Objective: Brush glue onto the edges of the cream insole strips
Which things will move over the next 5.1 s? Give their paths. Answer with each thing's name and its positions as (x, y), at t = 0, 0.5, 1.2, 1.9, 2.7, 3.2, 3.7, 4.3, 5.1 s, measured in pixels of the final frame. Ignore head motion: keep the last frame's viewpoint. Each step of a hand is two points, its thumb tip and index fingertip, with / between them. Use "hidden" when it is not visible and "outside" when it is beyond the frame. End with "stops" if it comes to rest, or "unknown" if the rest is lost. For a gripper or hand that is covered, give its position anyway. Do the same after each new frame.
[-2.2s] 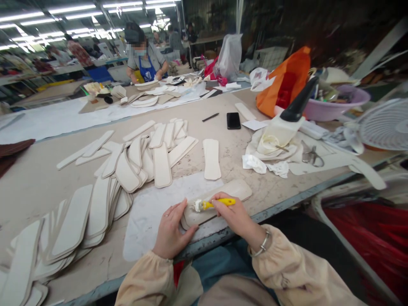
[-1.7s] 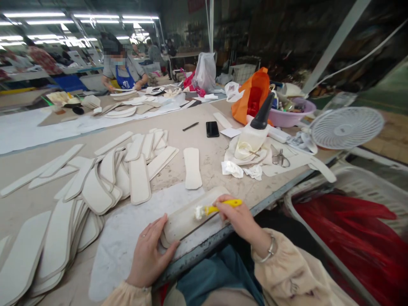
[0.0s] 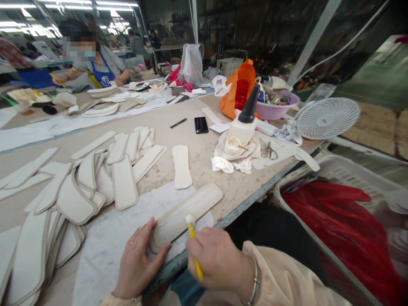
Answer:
yellow glue brush: (194, 247) (232, 198) (190, 220) (215, 204) (205, 227) (251, 189) (252, 183) (247, 182) (233, 191)
cream insole strip: (182, 166) (182, 166) (182, 166) (182, 166) (182, 166) (182, 166) (183, 165) (191, 214) (196, 214)
left hand: (166, 244)/(153, 220) (165, 244)/(153, 220) (166, 245)/(148, 219) (166, 243)/(151, 219) (162, 249)/(151, 224) (164, 208)/(163, 197) (186, 184)/(182, 187) (162, 231)/(163, 230) (159, 253)/(157, 266)
right hand: (195, 249)/(196, 250) (228, 196)/(226, 199) (187, 221)/(185, 224) (216, 200)/(213, 204) (206, 234)/(199, 232) (248, 188)/(243, 184) (251, 183)/(244, 180) (238, 187)/(242, 184) (220, 197)/(231, 194)

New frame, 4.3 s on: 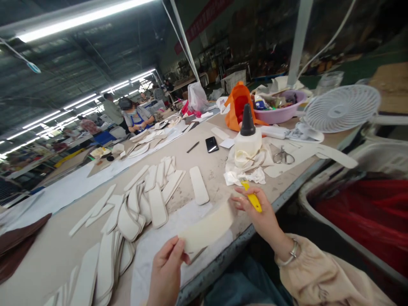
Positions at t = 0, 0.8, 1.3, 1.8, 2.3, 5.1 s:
yellow glue brush: (251, 195) (241, 204) (234, 203) (232, 201) (222, 206) (256, 193)
beige insole backing strip: (205, 229) (205, 229) (205, 229) (205, 229) (205, 229) (249, 248)
cream insole strip: (207, 229) (213, 230) (210, 226) (208, 229) (202, 233) (245, 247)
left hand: (182, 242)/(184, 243) (184, 264)/(185, 276) (183, 251)/(184, 260) (185, 249)/(182, 255) (186, 247)/(182, 242) unknown
right hand: (242, 200)/(247, 196) (229, 211)/(240, 207) (224, 208)/(232, 205) (226, 208)/(230, 205) (220, 219)/(218, 218) (247, 198)/(257, 196)

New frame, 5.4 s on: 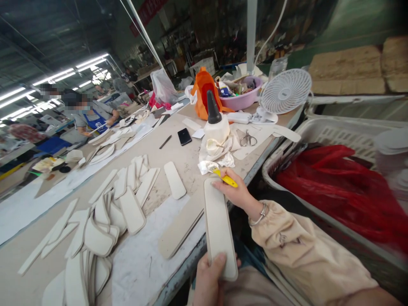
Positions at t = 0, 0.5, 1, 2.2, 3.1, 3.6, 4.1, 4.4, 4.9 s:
yellow glue brush: (224, 178) (226, 176) (223, 177) (204, 185) (197, 189) (184, 218) (199, 186) (204, 186) (215, 185)
beige insole backing strip: (219, 228) (220, 224) (218, 222) (195, 234) (188, 234) (190, 235) (190, 239) (197, 233) (206, 224)
cream insole strip: (219, 227) (220, 223) (218, 221) (195, 233) (187, 233) (190, 234) (189, 238) (197, 232) (206, 224)
left hand: (225, 251)/(229, 252) (223, 256)/(227, 250) (222, 258)/(219, 242) (188, 264)/(197, 262) (181, 258)/(185, 261) (182, 256)/(187, 265) (178, 262)/(182, 264) (193, 253)/(196, 244) (208, 253)/(205, 238)
right hand: (215, 184)/(224, 180) (216, 181)/(225, 179) (214, 182)/(222, 180) (196, 193)/(203, 189) (192, 197)/(193, 196) (183, 238)/(185, 228) (197, 197)/(197, 193) (201, 196)/(202, 192) (205, 196)/(214, 190)

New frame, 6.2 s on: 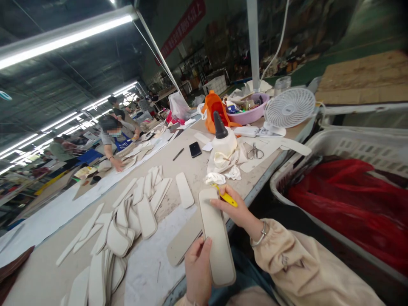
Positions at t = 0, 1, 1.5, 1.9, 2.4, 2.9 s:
yellow glue brush: (224, 194) (223, 193) (223, 194) (223, 193) (223, 193) (215, 196)
left hand: (211, 238)/(212, 242) (219, 246)/(222, 245) (233, 261)/(234, 256) (233, 260)/(232, 256) (222, 259)/(225, 257) (212, 265)/(221, 266)
right hand: (214, 201)/(224, 197) (214, 198)/(224, 196) (214, 197)/(224, 196) (214, 198)/(224, 196) (214, 197)/(223, 195) (207, 200)/(214, 199)

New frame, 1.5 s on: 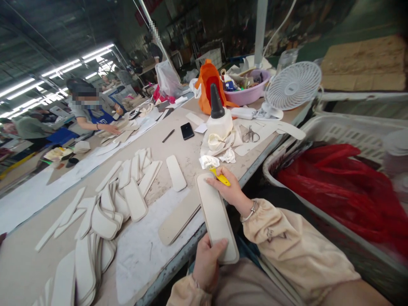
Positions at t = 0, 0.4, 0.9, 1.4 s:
yellow glue brush: (219, 176) (219, 175) (219, 175) (210, 179)
beige insole backing strip: (216, 218) (216, 217) (212, 216) (205, 220)
cream insole strip: (216, 217) (216, 216) (212, 215) (205, 219)
left hand: (227, 239)/(226, 234) (226, 238)/(225, 234) (215, 238)/(218, 235) (206, 243)/(214, 243)
right hand: (209, 180)/(219, 178) (210, 180)/(219, 178) (209, 180)/(218, 178) (201, 183)/(209, 182)

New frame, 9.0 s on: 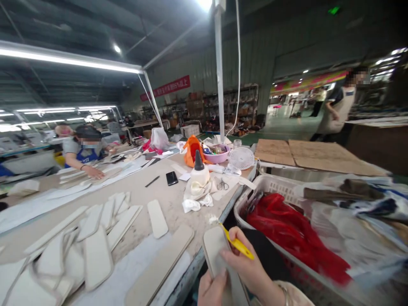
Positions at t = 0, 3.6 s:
yellow glue brush: (233, 240) (200, 183)
beige insole backing strip: (225, 274) (84, 236)
cream insole strip: (224, 272) (84, 235)
right hand: (225, 252)/(235, 245) (197, 181)/(198, 186)

